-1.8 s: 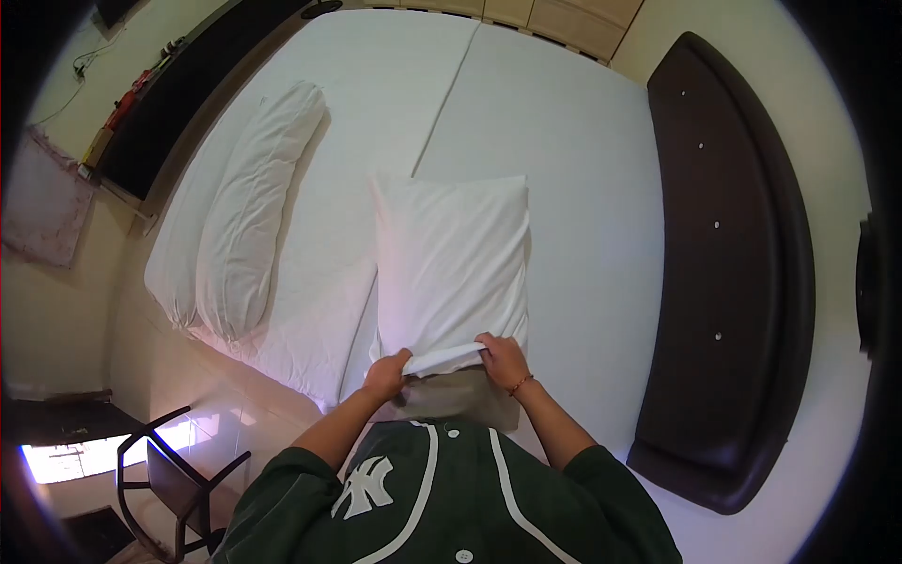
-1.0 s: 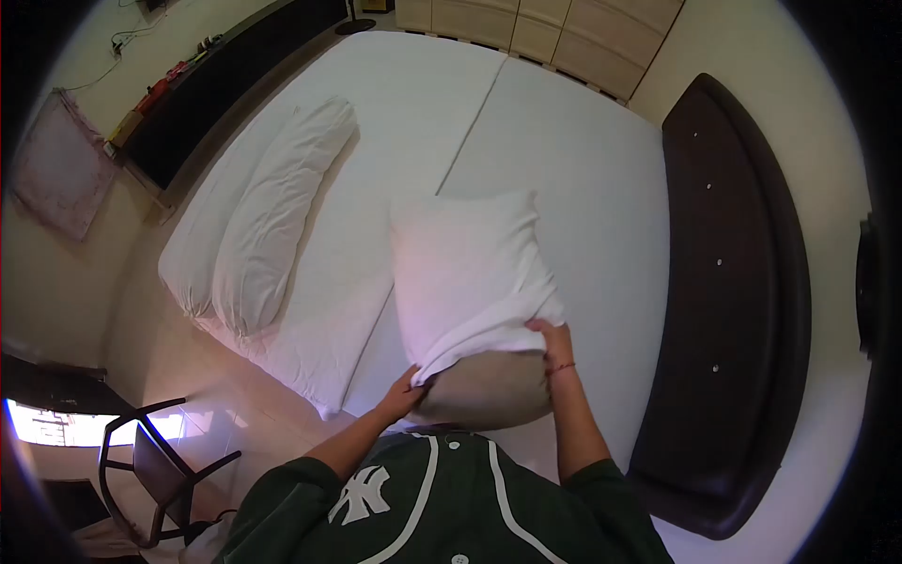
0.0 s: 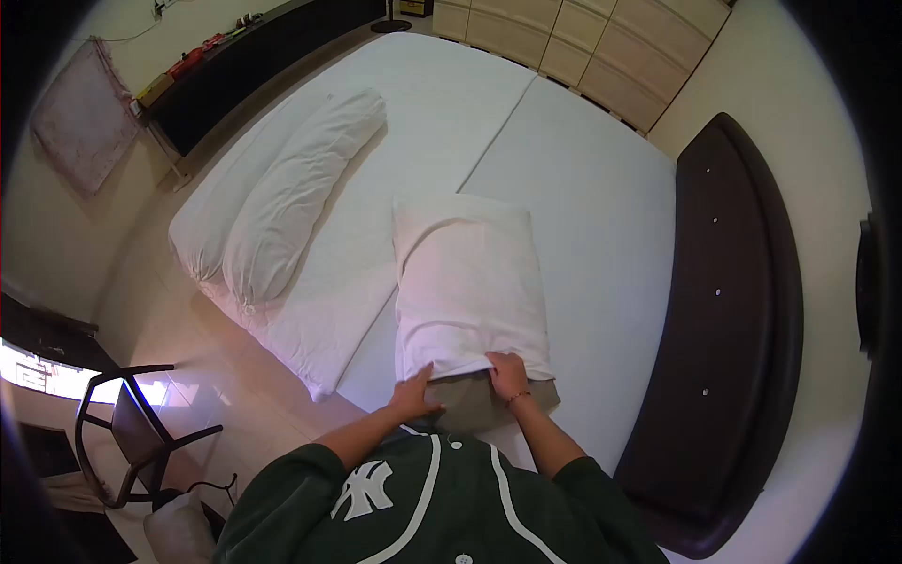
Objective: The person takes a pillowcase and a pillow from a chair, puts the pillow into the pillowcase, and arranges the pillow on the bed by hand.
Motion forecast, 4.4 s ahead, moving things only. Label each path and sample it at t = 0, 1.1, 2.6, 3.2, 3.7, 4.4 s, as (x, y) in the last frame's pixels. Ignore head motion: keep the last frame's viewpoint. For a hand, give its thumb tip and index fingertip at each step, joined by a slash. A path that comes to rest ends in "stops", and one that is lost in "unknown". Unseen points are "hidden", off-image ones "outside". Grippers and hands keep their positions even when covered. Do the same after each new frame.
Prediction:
white pillowcase: (469, 285) (454, 306) (381, 302) (387, 304) (396, 322) (408, 337)
brown pillow: (468, 398) (472, 414) (470, 403) (441, 411) (458, 431) hidden
left hand: (442, 406)/(431, 365) (393, 396)/(396, 392) (382, 402)/(361, 372) (381, 405)/(379, 388) (365, 431)/(358, 410) (369, 463)/(359, 430)
right hand: (486, 370)/(484, 352) (527, 361)/(528, 339) (411, 401)/(394, 373) (475, 342)/(476, 340) (493, 394)/(486, 391) (478, 368)/(476, 373)

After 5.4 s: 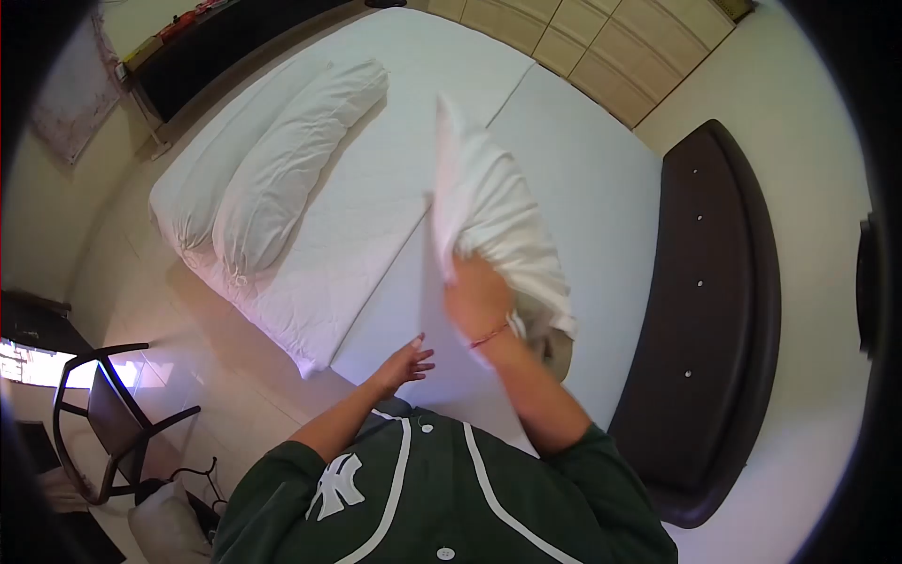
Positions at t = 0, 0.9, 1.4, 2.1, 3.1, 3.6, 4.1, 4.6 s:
white pillowcase: (496, 226) (454, 260) (452, 286) (447, 281) (484, 280) (459, 286) (459, 279) (458, 263)
brown pillow: (547, 344) (440, 372) hidden hidden (433, 370) (400, 355) (383, 309) (443, 324)
left hand: (418, 342)/(420, 335) (413, 339)/(419, 315) (351, 377)/(347, 359) (352, 402)/(333, 381) (385, 366)/(378, 345) (378, 327)/(378, 318) (379, 329)/(386, 312) (398, 330)/(402, 318)
right hand: (452, 283)/(458, 260) (470, 362)/(464, 354) (527, 408)/(523, 394) (498, 318)/(487, 322) (447, 284)/(445, 261) (433, 390)/(428, 373) (407, 322)/(417, 292) (434, 262)/(425, 243)

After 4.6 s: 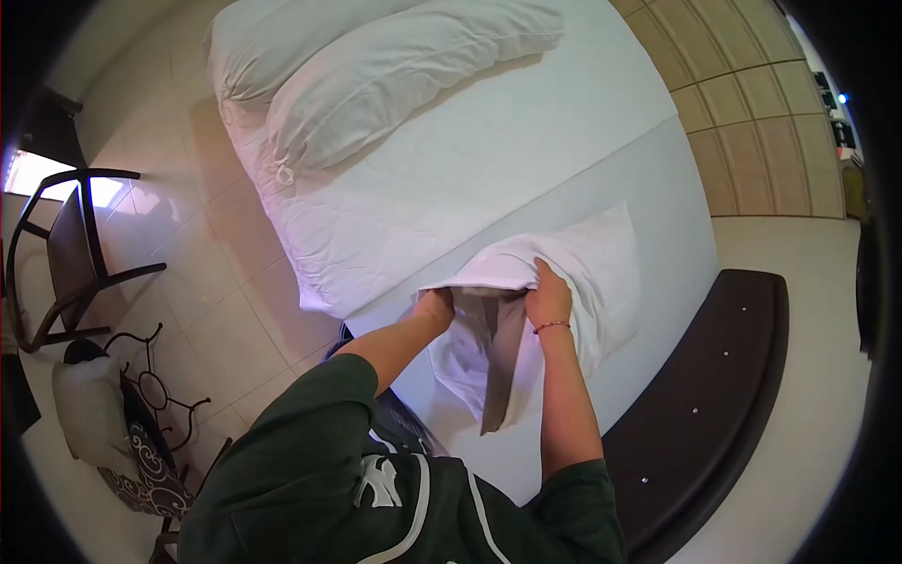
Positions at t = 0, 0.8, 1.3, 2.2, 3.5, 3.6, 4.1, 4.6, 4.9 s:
white pillowcase: (550, 293) (549, 295) (542, 299) (538, 314) (563, 329) (561, 327) (577, 322) stops
brown pillow: (499, 345) (472, 350) (457, 358) (447, 332) (537, 394) (519, 396) (534, 381) (513, 347) (500, 326)
left hand: (439, 315)/(448, 301) (423, 292)/(435, 290) (430, 313)/(432, 299) (426, 349)/(428, 348) (524, 355)/(525, 351) (506, 362)/(506, 359) (506, 370)/(514, 368) (482, 269)/(482, 264) (471, 293)/(493, 287)
right hand: (538, 288)/(538, 259) (483, 306)/(468, 288) (467, 329)/(460, 317) (467, 397)/(478, 401) (528, 404)/(542, 396) (527, 402)/(541, 395) (560, 398)/(572, 389) (508, 418)/(517, 407) (538, 408)/(543, 403)

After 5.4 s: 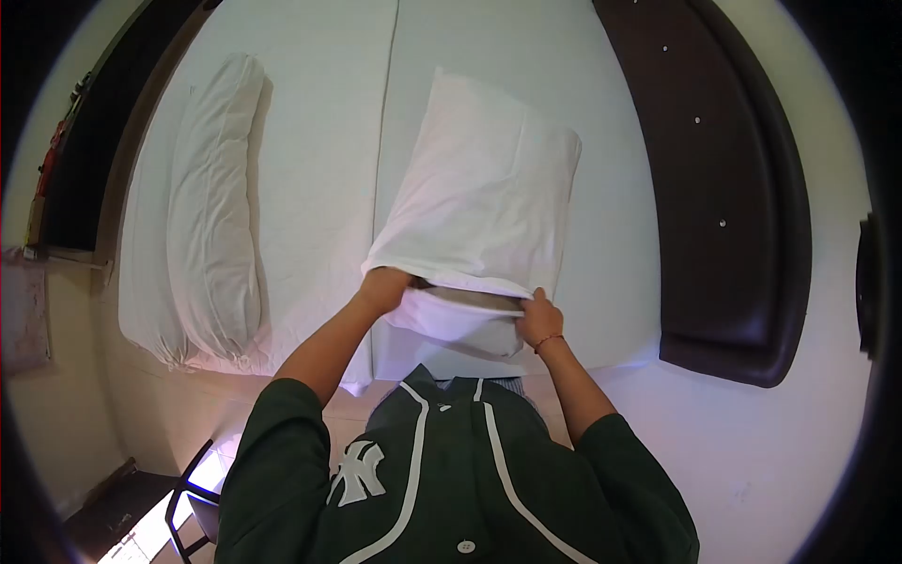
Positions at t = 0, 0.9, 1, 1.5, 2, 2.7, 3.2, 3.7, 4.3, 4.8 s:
white pillowcase: (482, 209) (478, 211) (477, 213) (478, 222) (476, 221) (466, 224) (467, 218) (470, 209) (480, 187) (482, 195)
left hand: (402, 282)/(414, 273) (386, 308)/(383, 289) (390, 310)/(388, 293) (369, 302)/(355, 280) (369, 318)/(368, 324) (451, 316)/(456, 308) (455, 311)/(447, 296) (485, 288)/(445, 253) unknown
right hand: (523, 316)/(525, 311) (533, 351)/(528, 341) (518, 356)/(515, 347) (520, 356)/(541, 331) (501, 356)/(508, 331) (467, 284)/(466, 276) (464, 332)/(457, 322) (487, 208)/(504, 165) (469, 150)/(474, 120) (495, 109)/(510, 96)

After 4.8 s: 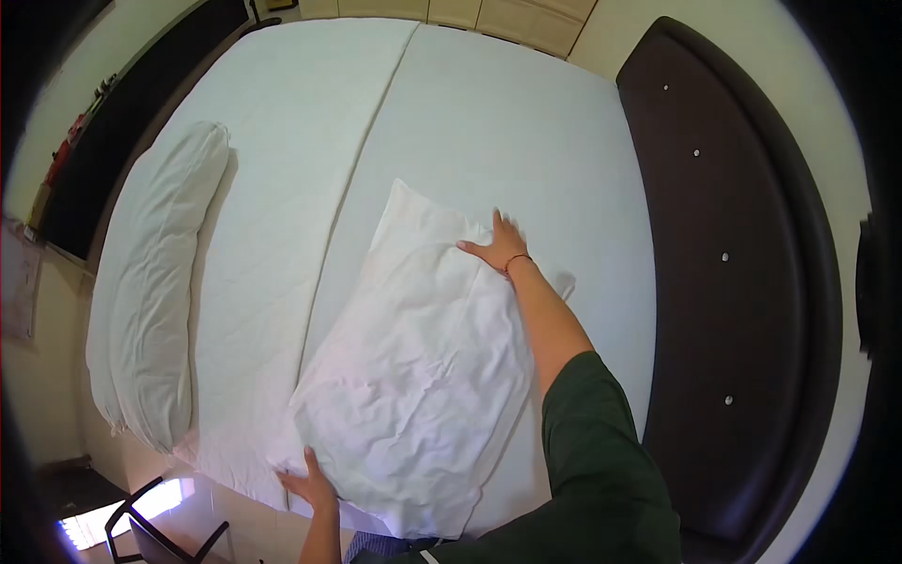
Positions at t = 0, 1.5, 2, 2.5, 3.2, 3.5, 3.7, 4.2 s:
white pillowcase: (423, 364) (395, 412) (397, 398) (399, 389) (399, 389) (399, 395) (399, 403) (395, 402)
left hand: (309, 454)/(274, 468) (248, 446)/(243, 445) (388, 406)/(358, 363) (386, 396)/(366, 362) (405, 406)/(391, 365) (402, 414)/(387, 378) (403, 458)/(398, 425) (286, 366)/(245, 346)
right hand: (461, 246)/(491, 223) (568, 438)/(569, 435) (454, 422)/(477, 388) (405, 394)/(417, 356) (434, 404)/(446, 364) (420, 415)/(432, 379) (408, 455)/(411, 422) (520, 389)/(564, 372)

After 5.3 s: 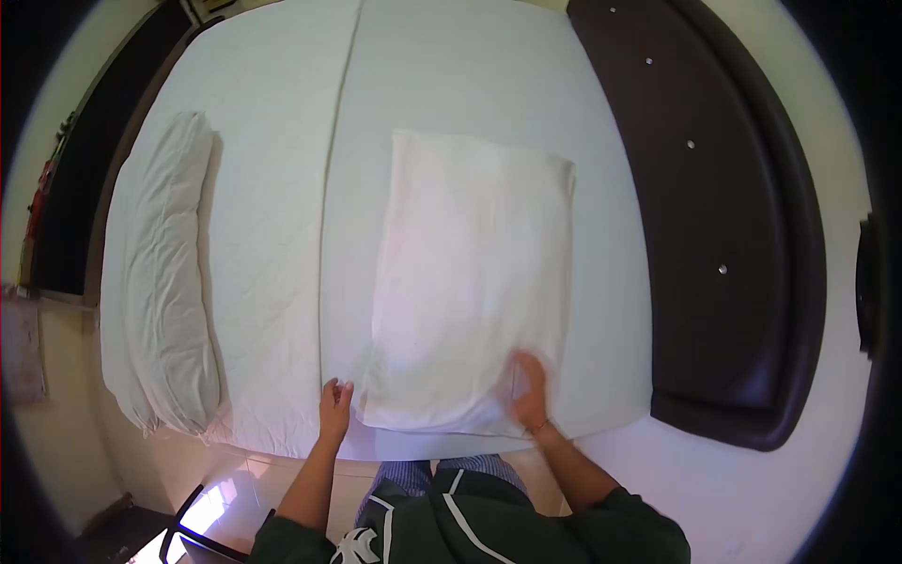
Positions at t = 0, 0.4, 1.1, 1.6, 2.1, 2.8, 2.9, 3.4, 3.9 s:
white pillowcase: (472, 282) (483, 295) (651, 241) (651, 95) (582, 136) (587, 147) stops
left hand: (346, 385)/(339, 382) (400, 376)/(378, 378) (611, 225)/(589, 197) (639, 70)/(618, 58) (525, 194)/(518, 207) (516, 215)/(519, 228) (520, 216)/(524, 229) (534, 224)/(537, 245) (550, 230)/(548, 242)
right hand: (499, 384)/(515, 359) (569, 376)/(541, 378) (777, 272)/(766, 242) (740, 126)/(732, 115) (645, 215)/(633, 221) (652, 247)/(637, 251) (657, 248)/(639, 249) (653, 239)/(630, 249) (653, 248)/(640, 257)

